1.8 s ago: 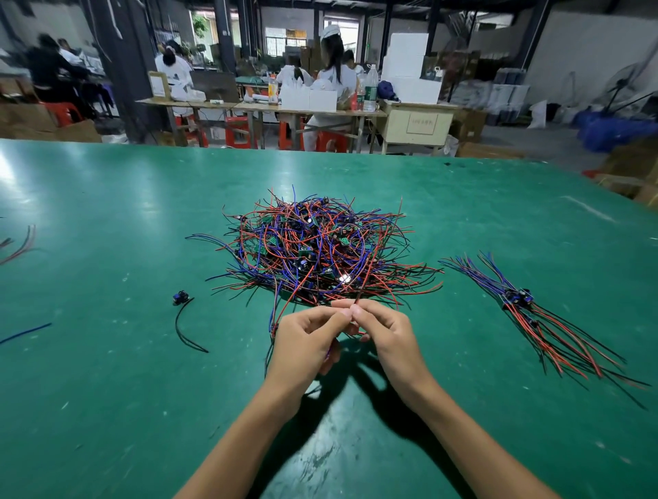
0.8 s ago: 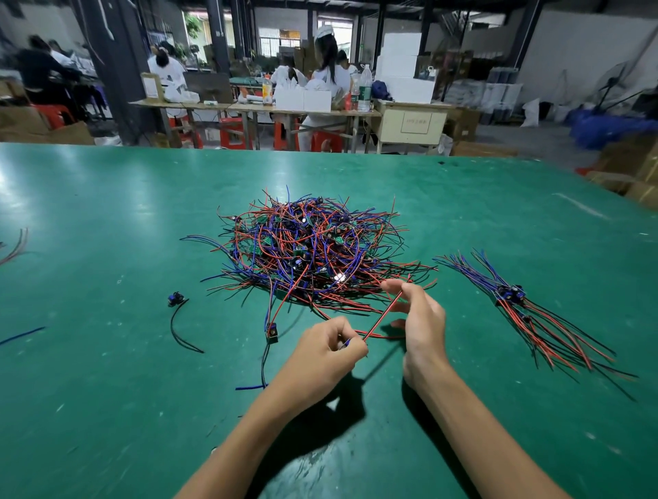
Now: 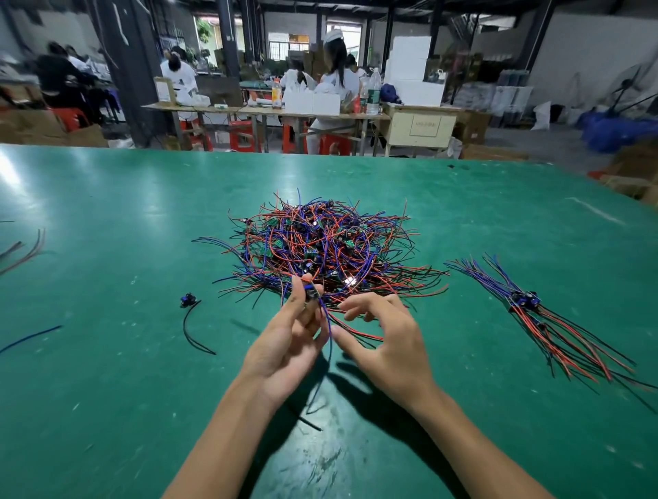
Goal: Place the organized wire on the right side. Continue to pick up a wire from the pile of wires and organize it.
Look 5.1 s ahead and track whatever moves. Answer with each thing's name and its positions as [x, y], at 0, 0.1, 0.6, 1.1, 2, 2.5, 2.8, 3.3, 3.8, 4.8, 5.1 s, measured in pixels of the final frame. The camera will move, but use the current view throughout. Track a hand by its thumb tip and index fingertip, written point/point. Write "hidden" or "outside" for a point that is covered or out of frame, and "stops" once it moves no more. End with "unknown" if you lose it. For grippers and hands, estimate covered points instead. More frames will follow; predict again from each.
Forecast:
small circuit module with red, black and blue wires: [311, 293] [319, 296] [353, 301] [351, 339] [353, 351] [354, 358] [352, 335] [386, 304] [402, 295] [508, 288] [520, 296]
small circuit module with red, black and blue wires: [284, 333] [284, 333] [284, 333] [284, 333] [284, 333] [284, 333] [284, 333] [284, 333] [284, 333] [284, 333] [291, 310]
left hand: [301, 279]/[318, 278] [312, 283]/[327, 281] [339, 304]/[334, 297] [346, 303]/[358, 314] [361, 340]/[369, 356] [364, 344]/[376, 357] [361, 327]/[372, 332] [335, 316]/[338, 316] [338, 315]/[347, 333] [298, 316]/[288, 306] [293, 308]/[292, 318]
right hand: [332, 327]/[342, 309] [325, 334]/[340, 312] [378, 285]/[371, 297] [350, 309]/[359, 321] [384, 302]/[363, 308] [408, 279]/[386, 283] [373, 291]/[358, 303] [408, 279]/[393, 281] [416, 274]/[403, 287] [503, 247]/[505, 261] [485, 278]/[504, 275]

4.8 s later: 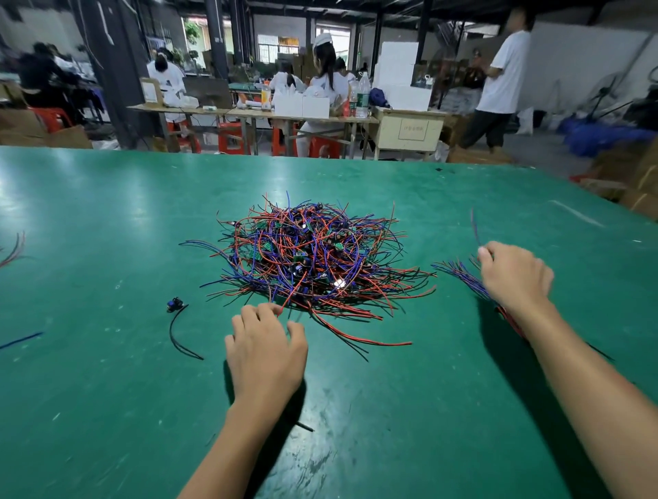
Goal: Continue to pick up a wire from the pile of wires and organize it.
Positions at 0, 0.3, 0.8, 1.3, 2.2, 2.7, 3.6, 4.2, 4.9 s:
small circuit module with red, black and blue wires: [493, 288] [505, 296] hidden hidden hidden hidden hidden hidden hidden
small circuit module with red, black and blue wires: [278, 311] [279, 312] [306, 303] [332, 305] [338, 302] [338, 300] [343, 301] [356, 301] [392, 290]
left hand: [287, 319]/[278, 309] [283, 311]/[282, 321] [279, 314]/[297, 290] [324, 311]/[336, 280] [323, 317]/[339, 285] [332, 316]/[335, 290] [332, 312]/[328, 297] [328, 325]/[334, 321] [325, 338]/[348, 319]
right hand: [488, 248]/[490, 262] [471, 279]/[490, 276] [310, 330]/[312, 313] [330, 306]/[331, 310] [336, 307]/[341, 307] [344, 300]/[337, 304] [357, 292]/[351, 303] [370, 289]/[364, 298] [407, 275]/[402, 283]

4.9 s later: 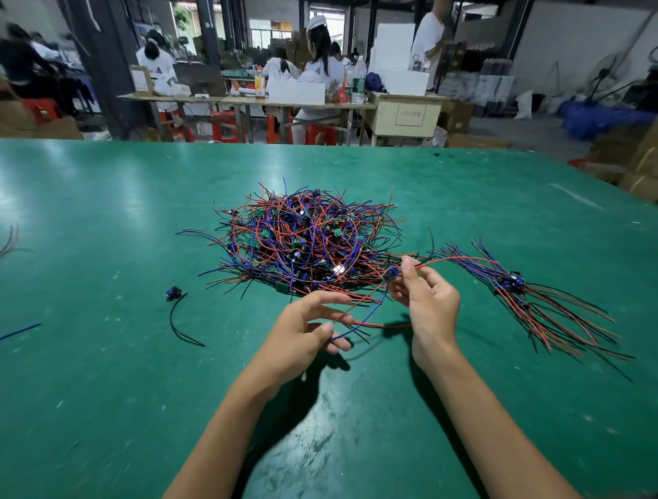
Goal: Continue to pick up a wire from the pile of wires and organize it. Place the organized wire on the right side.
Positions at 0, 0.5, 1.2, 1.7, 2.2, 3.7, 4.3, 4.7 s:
small circuit module with red, black and blue wires: [392, 274] [400, 272] [337, 322] [331, 328] [329, 328] [328, 333] [335, 350] [338, 364]
left hand: [325, 323]/[348, 303] [332, 320]/[341, 312] [341, 294]/[351, 292] [340, 307]/[344, 307] [335, 302]/[343, 306] [340, 308]/[346, 309] [354, 327]/[351, 339] [364, 343]/[355, 356]
right hand: [406, 259]/[402, 267] [414, 258]/[414, 262] [340, 296]/[335, 302] [351, 280]/[338, 281] [350, 284]/[336, 285] [343, 290]/[339, 290] [366, 282]/[349, 286] [385, 279]/[382, 285]

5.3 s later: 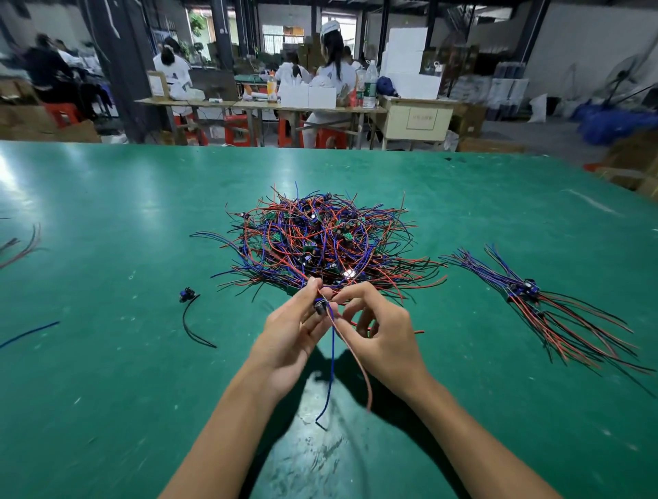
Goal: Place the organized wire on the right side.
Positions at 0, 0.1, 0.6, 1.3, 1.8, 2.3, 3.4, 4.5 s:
small circuit module with red, black and blue wires: [321, 306] [318, 301] [334, 295] [353, 293] [349, 293] [384, 289] [349, 328] [346, 325]
left hand: [320, 281]/[332, 285] [315, 280]/[326, 288] [321, 282]/[326, 284] [336, 287]/[338, 287] [334, 287]/[328, 286] [344, 303]/[337, 275] [350, 310]/[354, 311] [345, 307]/[355, 312]
right hand: [329, 314]/[337, 302] [330, 314]/[338, 302] [347, 290]/[349, 294] [370, 275]/[366, 293] [363, 285]/[352, 280] [385, 275]/[375, 273] [355, 303]/[350, 289] [351, 292]/[341, 299]

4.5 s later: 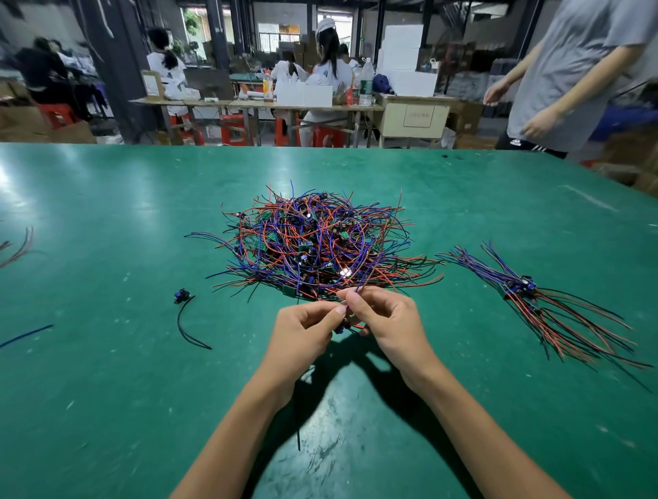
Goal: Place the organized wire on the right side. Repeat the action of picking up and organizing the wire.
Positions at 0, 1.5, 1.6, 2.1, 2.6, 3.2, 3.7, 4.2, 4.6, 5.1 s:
small circuit module with red, black and blue wires: [341, 325] [344, 326] [341, 326] [368, 298] [375, 290] [383, 280] [391, 279] [469, 259] [510, 279] hidden
short loose black wire: [182, 330] [182, 330] [182, 330] [182, 330] [182, 330] [182, 330] [182, 330] [182, 330] [212, 322] [242, 312]
left hand: [340, 307]/[351, 312] [347, 310]/[358, 317] [343, 305]/[352, 316] [344, 311]/[351, 309] [338, 301]/[339, 307] [345, 312]/[337, 329] [352, 311]/[345, 323] [332, 296]/[326, 319] [232, 311]/[203, 302] [231, 318]/[243, 298]
right hand: [346, 292]/[336, 298] [363, 275]/[341, 289] [345, 294]/[333, 301] [383, 269]/[370, 272] [390, 268]/[380, 268] [404, 256]/[400, 273] [409, 260]/[397, 265] [472, 236]/[454, 248] [479, 267]/[500, 258] [330, 312]/[336, 298]

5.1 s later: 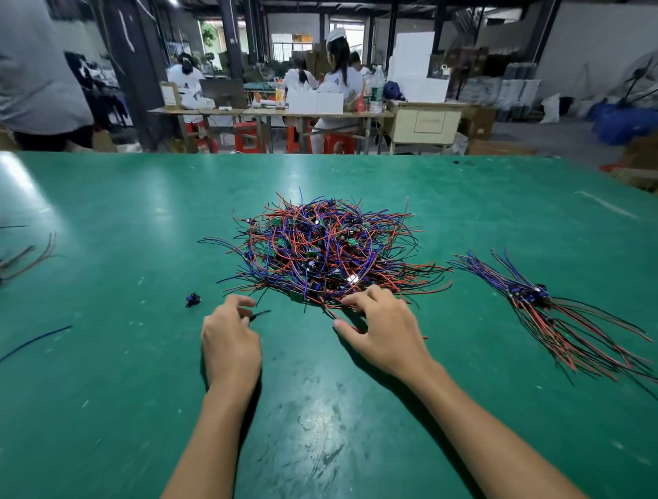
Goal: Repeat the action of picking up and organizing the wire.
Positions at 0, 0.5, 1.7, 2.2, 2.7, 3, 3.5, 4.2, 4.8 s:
small circuit module with red, black and blue wires: hidden [373, 306] [345, 303] [339, 295] [352, 303] [355, 311] [364, 295] [387, 273] [347, 323]
short loose black wire: [250, 318] hidden [181, 326] stops
left hand: [239, 323]/[252, 303] [191, 318]/[210, 291] [333, 301]/[330, 300] [322, 298]/[320, 309] [340, 314]/[340, 291] [356, 328]/[343, 288] [342, 321]/[344, 301] [312, 298]/[311, 279] [356, 324]/[366, 322]
right hand: [337, 319]/[343, 305] [383, 297]/[381, 296] [396, 277]/[387, 287] [357, 290]/[351, 299] [367, 289]/[355, 285] [363, 291]/[356, 285] [380, 283]/[375, 281] [400, 275]/[394, 269] [352, 308]/[346, 307]

